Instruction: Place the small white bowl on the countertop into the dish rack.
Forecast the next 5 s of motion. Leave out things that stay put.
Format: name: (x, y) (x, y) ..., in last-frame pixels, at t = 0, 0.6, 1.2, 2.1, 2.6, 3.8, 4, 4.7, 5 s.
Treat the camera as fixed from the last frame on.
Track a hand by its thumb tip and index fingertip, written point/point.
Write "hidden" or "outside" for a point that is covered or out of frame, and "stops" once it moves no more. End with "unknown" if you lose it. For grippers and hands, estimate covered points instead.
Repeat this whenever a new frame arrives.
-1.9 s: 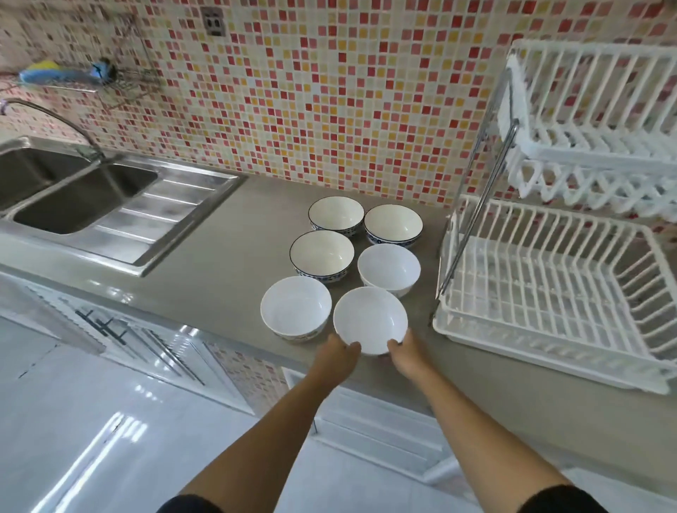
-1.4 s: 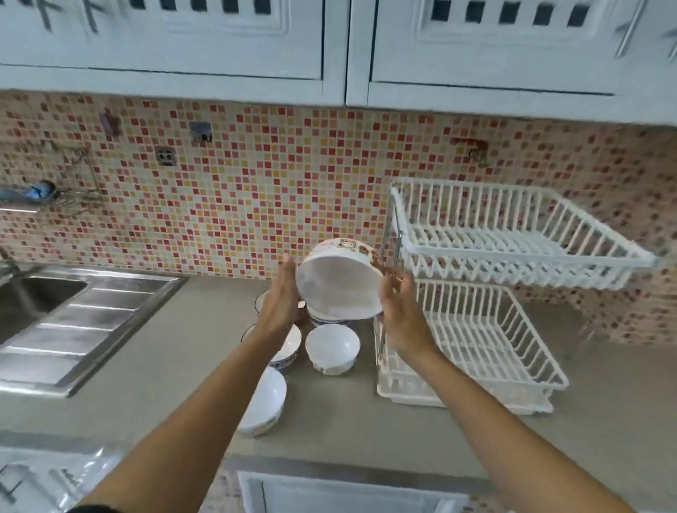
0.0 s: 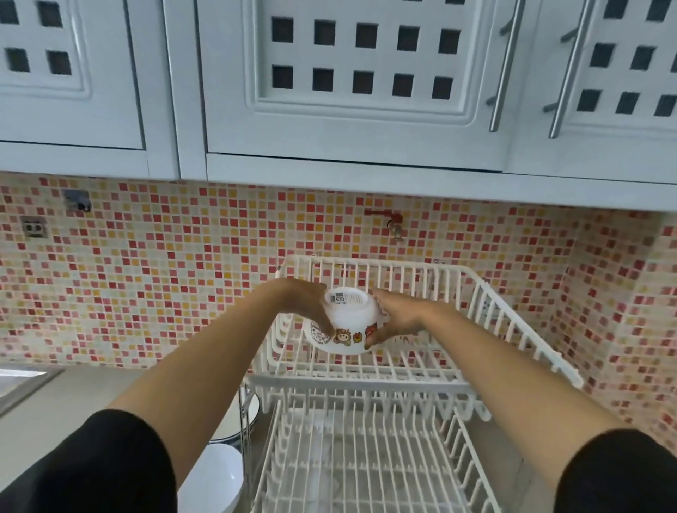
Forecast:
small white bowl with cartoon print: (212, 481) (212, 481) outside (212, 255) (338, 289) (291, 318) stops
small white bowl with colorful print: (197, 491) (197, 491) (197, 491) (197, 491) (197, 491) (197, 491) (197, 491) (193, 446) (143, 333)
left hand: (335, 342)/(335, 302) (113, 314)/(124, 300) outside (165, 248)/(186, 247) (332, 291)/(324, 257) (142, 339)/(130, 365) (144, 436)/(134, 458) (167, 436)/(153, 453) (74, 314)/(121, 326)
right hand: (363, 346)/(363, 296) (122, 333)/(151, 280) outside (241, 275)/(282, 239) (355, 310)/(369, 263) (165, 344)/(201, 319) (205, 425)/(234, 405) (219, 449)/(238, 429) (145, 337)/(188, 336)

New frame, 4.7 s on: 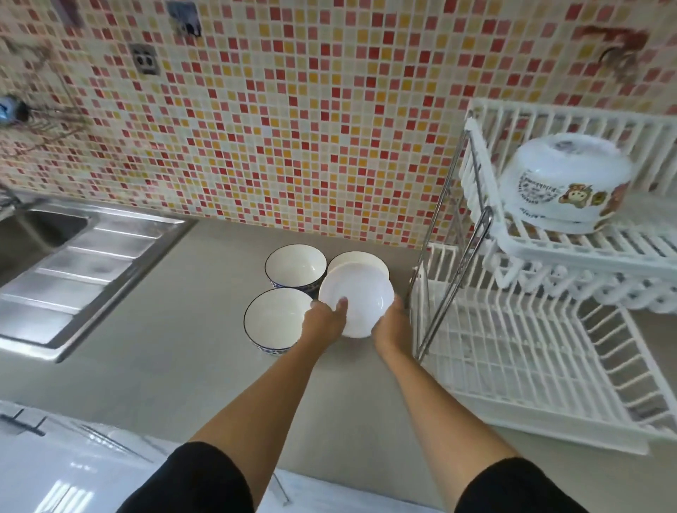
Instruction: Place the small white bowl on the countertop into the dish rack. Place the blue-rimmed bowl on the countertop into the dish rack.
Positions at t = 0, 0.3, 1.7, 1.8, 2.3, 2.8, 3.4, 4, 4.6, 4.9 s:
small white bowl with colorful print: (357, 299) (340, 185) (610, 183) (609, 189) (593, 190) stops
blue-rimmed floral bowl: (277, 319) (277, 319) (277, 319) (277, 319) (277, 319) (277, 319) (284, 321) (286, 186) outside outside
left hand: (339, 289)/(320, 300) (269, 157)/(297, 177) (574, 243)/(589, 112) (569, 243)/(590, 120) (576, 161)/(591, 38) (295, 211)/(277, 188) (261, 322)/(240, 319) (208, 111)/(257, 142) outside outside
right hand: (382, 305)/(393, 290) (373, 187)/(389, 192) (615, 253)/(653, 123) (617, 256)/(657, 125) (656, 196)/outside (332, 217)/(362, 186) (304, 337)/(308, 328) (340, 196)/(345, 158) outside outside

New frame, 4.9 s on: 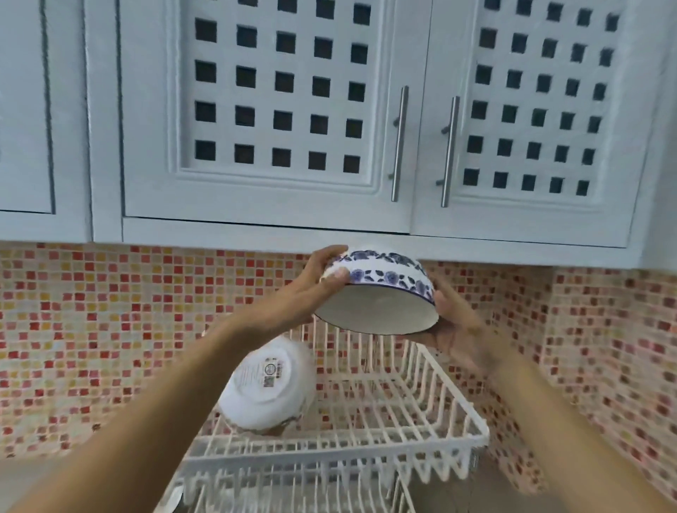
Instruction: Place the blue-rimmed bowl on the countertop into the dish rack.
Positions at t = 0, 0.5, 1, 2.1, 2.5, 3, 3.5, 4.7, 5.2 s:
blue-rimmed floral bowl: (376, 291) (391, 350) (372, 380) (364, 400) stops
blue-rimmed floral bowl: outside outside outside outside outside outside (34, 507) (258, 267) (371, 303)
left hand: (348, 265)/(355, 251) (360, 378)/(373, 315) (338, 408)/(359, 341) (145, 328)/(155, 313) outside outside outside (210, 274)/(208, 223) (352, 306)/(352, 260)
right hand: (430, 305)/(405, 271) (421, 387)/(396, 309) (399, 416)/(369, 348) (167, 346)/(188, 304) outside/(35, 429) outside outside (279, 279)/(287, 228) (397, 347)/(396, 275)

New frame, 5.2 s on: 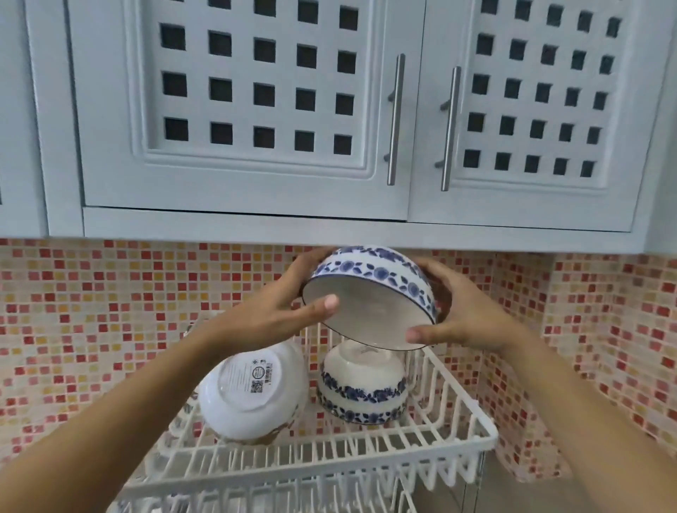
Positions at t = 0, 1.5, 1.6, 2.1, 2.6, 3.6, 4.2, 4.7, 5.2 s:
blue-rimmed floral bowl: (370, 297) (368, 369) (372, 369) (358, 370) stops
blue-rimmed floral bowl: outside outside outside outside outside outside outside (143, 237) (373, 301)
left hand: (349, 303)/(348, 250) (365, 403)/(355, 337) (367, 396)/(358, 322) (216, 308)/(223, 286) (14, 405)/(19, 395) outside outside outside/(75, 202) (353, 338)/(353, 261)
right hand: (400, 346)/(395, 266) (404, 406)/(372, 327) (410, 400)/(379, 321) (235, 332)/(233, 284) (54, 392)/(82, 382) outside (28, 337)/(54, 306) (225, 266)/(231, 214) (422, 308)/(424, 261)

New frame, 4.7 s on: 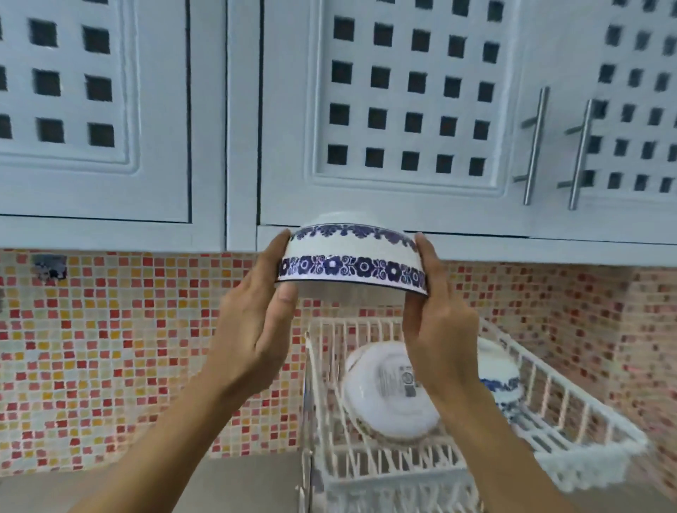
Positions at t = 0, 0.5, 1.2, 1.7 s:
blue-rimmed floral bowl: (352, 257) (536, 314) (522, 375) (516, 381)
left hand: (309, 279)/(309, 227) (560, 349)/(525, 278) (505, 420)/(502, 369) (488, 419)/(499, 374)
right hand: (418, 282)/(432, 237) (556, 320)/(572, 277) (556, 421)/(523, 324) (552, 426)/(517, 333)

